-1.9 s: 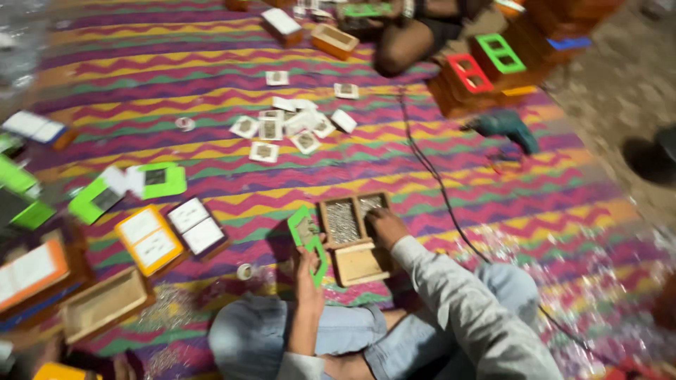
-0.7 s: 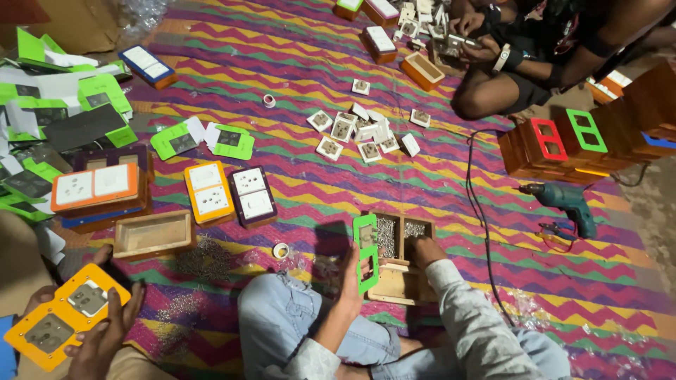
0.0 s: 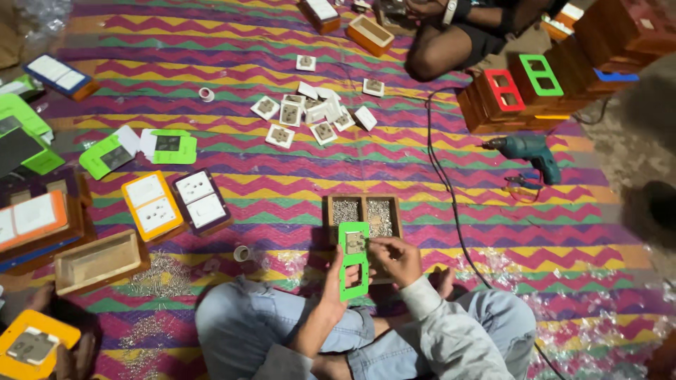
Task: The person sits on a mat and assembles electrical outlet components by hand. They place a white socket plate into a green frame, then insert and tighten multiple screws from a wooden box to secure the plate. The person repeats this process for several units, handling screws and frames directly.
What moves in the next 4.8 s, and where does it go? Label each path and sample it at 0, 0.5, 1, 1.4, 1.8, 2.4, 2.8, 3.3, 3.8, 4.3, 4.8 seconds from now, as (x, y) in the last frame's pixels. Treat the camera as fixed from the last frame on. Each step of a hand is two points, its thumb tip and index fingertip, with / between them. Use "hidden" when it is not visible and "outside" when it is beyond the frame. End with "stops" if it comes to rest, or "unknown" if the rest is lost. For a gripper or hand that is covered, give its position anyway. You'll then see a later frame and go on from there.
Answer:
left hand: (336, 247)/(365, 256) (334, 246)/(362, 252) (336, 247)/(365, 253) (333, 245)/(362, 251) (333, 247)/(359, 253) (327, 253)/(356, 257) (338, 244)/(356, 246) stops
right hand: (376, 247)/(374, 239) (367, 250)/(366, 244) (372, 247)/(371, 241) (368, 251)/(367, 244) (367, 251)/(365, 245) (369, 256)/(368, 251) (368, 249)/(367, 245) (363, 255)/(362, 248) stops

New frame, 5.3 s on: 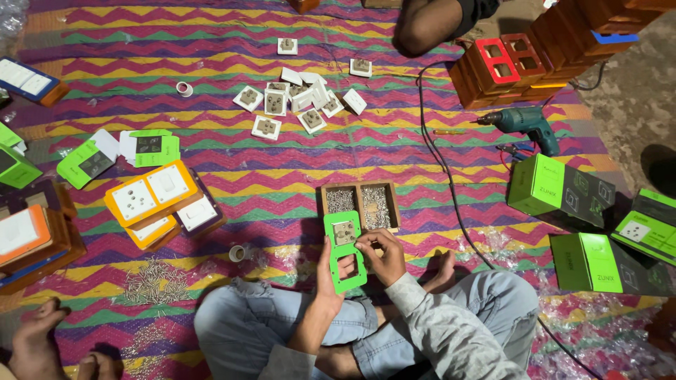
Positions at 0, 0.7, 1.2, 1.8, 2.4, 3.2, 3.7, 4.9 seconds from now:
left hand: (325, 239)/(353, 239) (328, 241)/(355, 241) (315, 250)/(348, 243) (312, 250)/(348, 241) (321, 242)/(352, 238) (325, 241)/(349, 242) (319, 242)/(344, 236) (314, 240)/(336, 228)
right hand: (359, 245)/(361, 241) (360, 245)/(364, 242) (357, 258)/(360, 245) (358, 258)/(365, 252) (361, 245)/(362, 239) (361, 243)/(364, 238) (354, 254)/(356, 240) (349, 257)/(349, 250)

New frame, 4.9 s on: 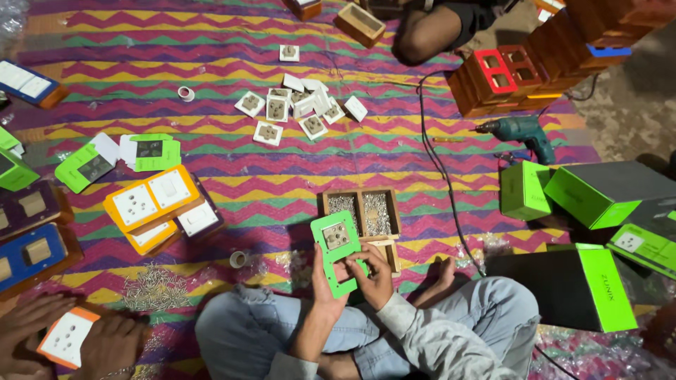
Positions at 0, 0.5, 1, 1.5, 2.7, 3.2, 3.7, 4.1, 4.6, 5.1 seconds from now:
green frame with white socket plate: (339, 252) (339, 253) (339, 254) (336, 252) (374, 265) (354, 271) (350, 270) (349, 269) (349, 268) (355, 272)
left hand: (316, 247)/(337, 235) (313, 248)/(336, 235) (314, 248)/(339, 237) (318, 248)/(342, 242) (353, 271)/(350, 251) (349, 267)/(342, 257) (351, 263)/(340, 255) (351, 262)/(340, 254) (349, 259)/(342, 249) (350, 262)/(344, 256)
right hand: (350, 264)/(350, 258) (349, 264)/(350, 257) (350, 263)/(355, 243) (344, 277)/(358, 241) (396, 237)/(396, 259) (358, 229)/(356, 221) (348, 229)/(343, 225) (343, 230)/(340, 223) (343, 231)/(338, 226) (376, 230)/(376, 229)

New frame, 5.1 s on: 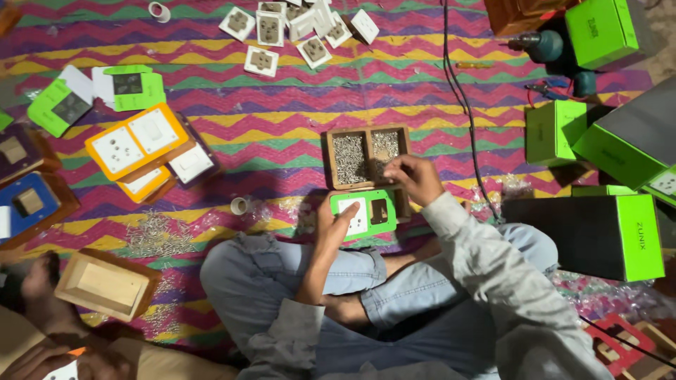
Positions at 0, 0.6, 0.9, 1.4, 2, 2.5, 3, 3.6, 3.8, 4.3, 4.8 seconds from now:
green frame with white socket plate: (363, 214) (382, 221) (381, 219) (381, 219) (384, 204) (386, 204) (339, 190) (329, 180) (333, 182) stops
left hand: (357, 205)/(351, 198) (373, 217)/(369, 201) (372, 217)/(368, 203) (374, 220)/(370, 204) (383, 216)/(357, 183) (387, 229)/(376, 187) (347, 194)/(337, 180) (309, 183)/(342, 174) (312, 184)/(345, 178) (316, 179)/(339, 174) (313, 182)/(336, 180)
right hand: (386, 170)/(386, 169) (389, 209)/(387, 202) (388, 214)/(386, 205) (383, 215)/(394, 192) (405, 182)/(398, 193) (403, 181)/(399, 191) (391, 168)/(389, 164) (380, 162)/(378, 157) (381, 158)/(379, 154) (358, 177)/(358, 169) (349, 188)/(348, 180)

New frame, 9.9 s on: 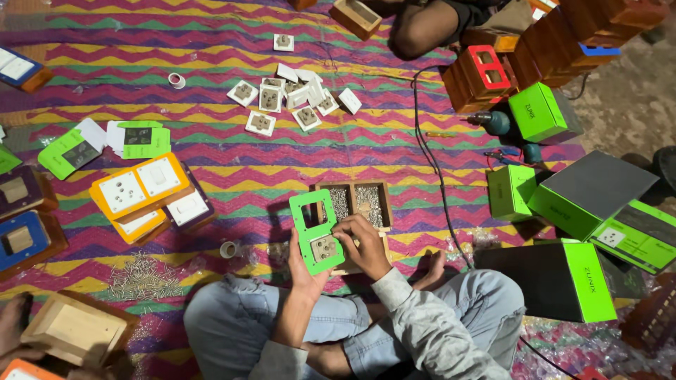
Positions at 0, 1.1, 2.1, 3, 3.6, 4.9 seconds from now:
green frame with white socket plate: (317, 232) (315, 232) (310, 229) (328, 235) (342, 246) (319, 244)
left hand: (292, 230)/(316, 225) (290, 230)/(318, 223) (286, 231)/(313, 223) (303, 235)/(336, 231) (315, 244)/(346, 241) (301, 240)/(334, 238)
right hand: (337, 236)/(338, 231) (336, 238)/(335, 231) (333, 238)/(329, 228) (347, 241)/(346, 235) (365, 258)/(361, 245) (353, 261)/(353, 253)

